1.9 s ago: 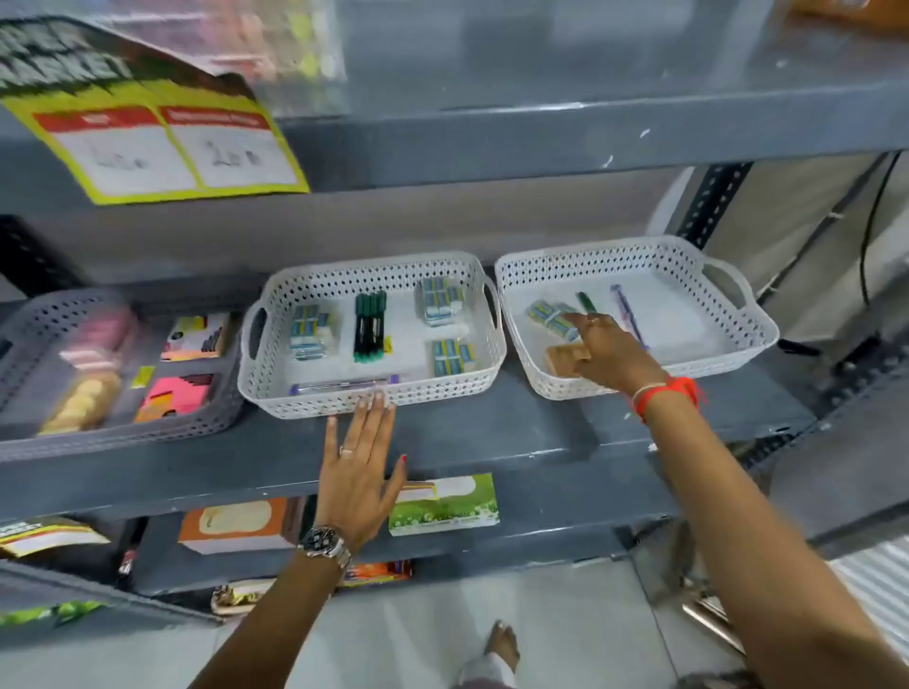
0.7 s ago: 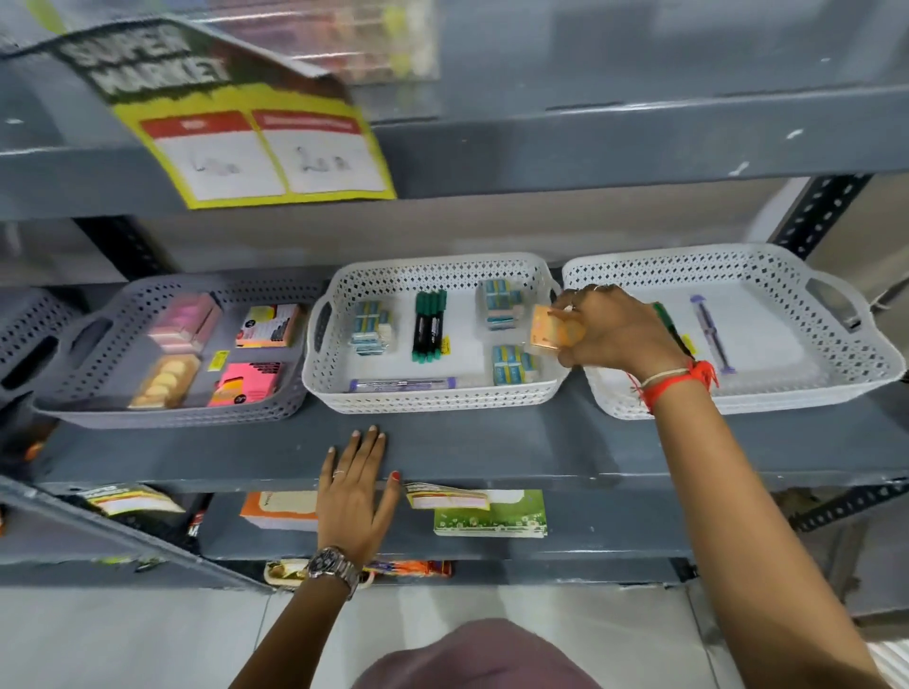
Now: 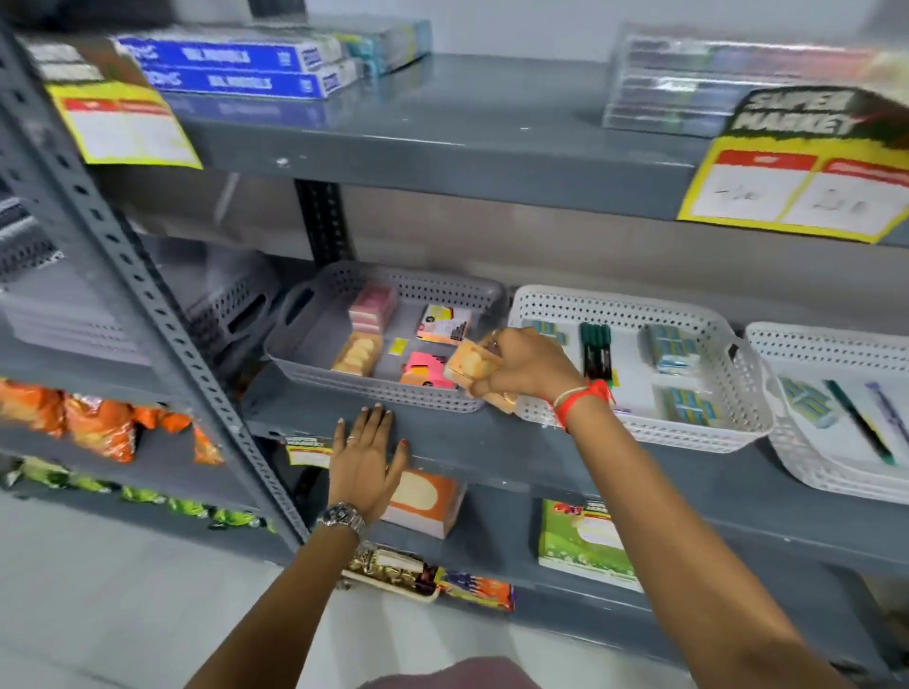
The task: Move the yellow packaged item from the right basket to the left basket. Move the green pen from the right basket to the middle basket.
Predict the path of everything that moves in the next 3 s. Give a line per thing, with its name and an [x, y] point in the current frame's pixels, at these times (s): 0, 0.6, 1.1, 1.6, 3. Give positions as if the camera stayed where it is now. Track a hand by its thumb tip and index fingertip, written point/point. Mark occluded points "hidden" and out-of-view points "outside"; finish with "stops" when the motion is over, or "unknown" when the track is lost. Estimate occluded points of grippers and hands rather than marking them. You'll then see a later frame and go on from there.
yellow packaged item: [472, 367] [375, 335] [353, 347] stops
green pen: [858, 420] hidden hidden hidden [816, 324]
left hand: [402, 441]/[385, 421] [366, 434]/[354, 413] [368, 435]/[355, 414] [431, 457]/[430, 436] [586, 487]/[575, 464]
right hand: [469, 398]/[482, 366] [351, 342]/[386, 341] [355, 361]/[371, 365] [520, 317]/[528, 313] [821, 352]/[818, 350]

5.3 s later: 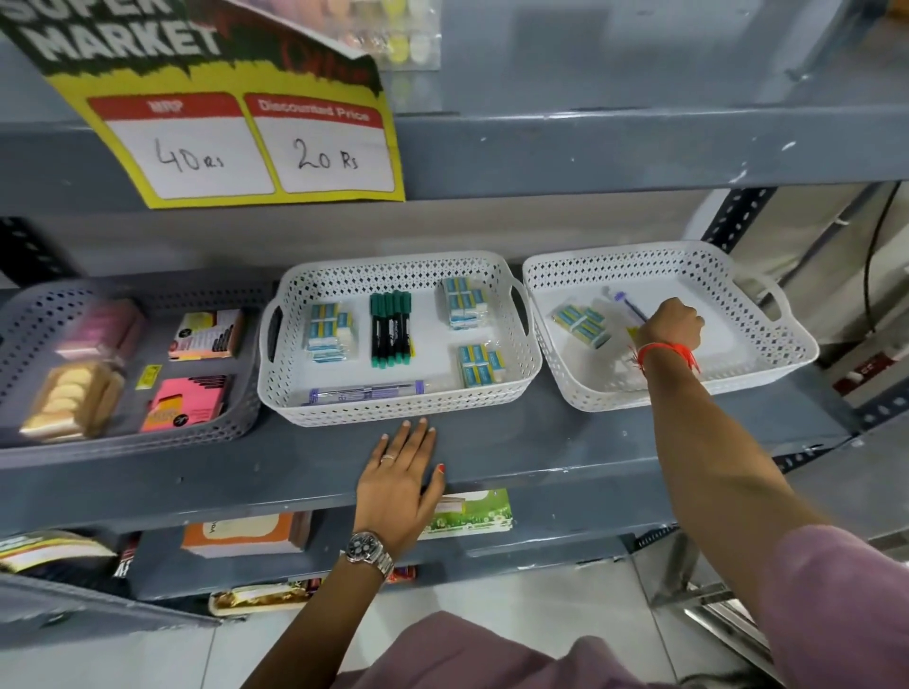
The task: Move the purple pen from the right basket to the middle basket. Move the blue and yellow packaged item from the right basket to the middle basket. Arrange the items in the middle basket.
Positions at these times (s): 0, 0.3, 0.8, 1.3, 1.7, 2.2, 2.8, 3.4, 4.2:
blue and yellow striped pack: [582, 325] [582, 325] [582, 325] [582, 325] [582, 325] [572, 331] [431, 278] [302, 322] [321, 322]
left hand: [435, 468]/[426, 441] [368, 474]/[363, 450] [323, 482]/[315, 458] [326, 483]/[317, 456] [351, 471]/[334, 449] [352, 478]/[335, 449] [324, 477]/[311, 458] [239, 411]/[266, 392] [289, 274]/[306, 299]

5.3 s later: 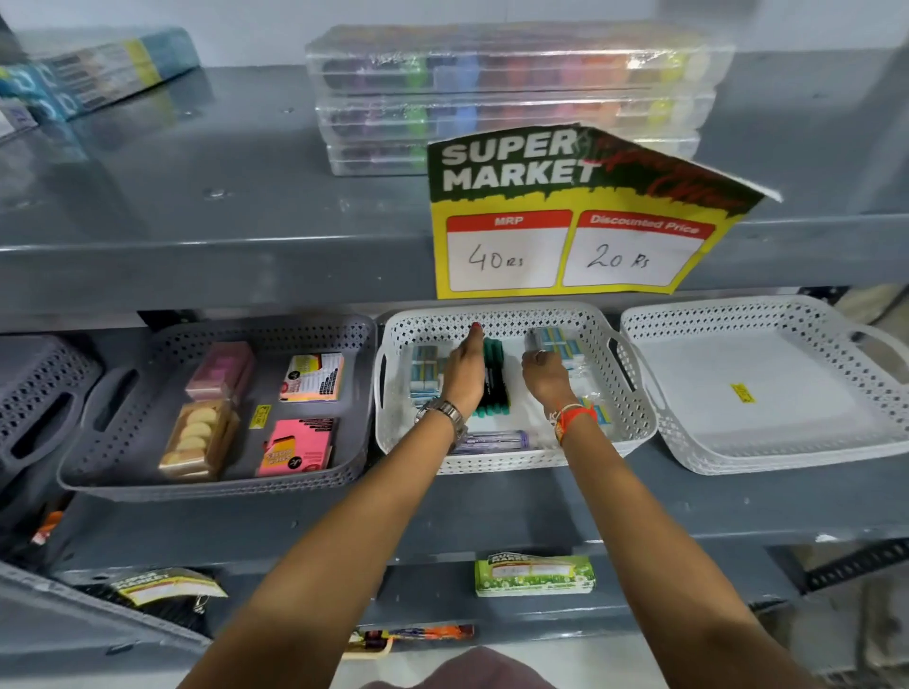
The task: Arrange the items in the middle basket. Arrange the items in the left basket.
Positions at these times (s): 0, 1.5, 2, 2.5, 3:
purple pen: [489, 440] [472, 443] stops
left hand: [484, 327]/[500, 337] [458, 379]/[446, 408] [413, 360]/[424, 382] [128, 379]/[173, 396] [150, 373]/[203, 427]
right hand: [527, 364]/[515, 368] [518, 417]/[513, 414] [489, 382]/[475, 382] [252, 449]/[233, 464] [187, 449]/[175, 468]

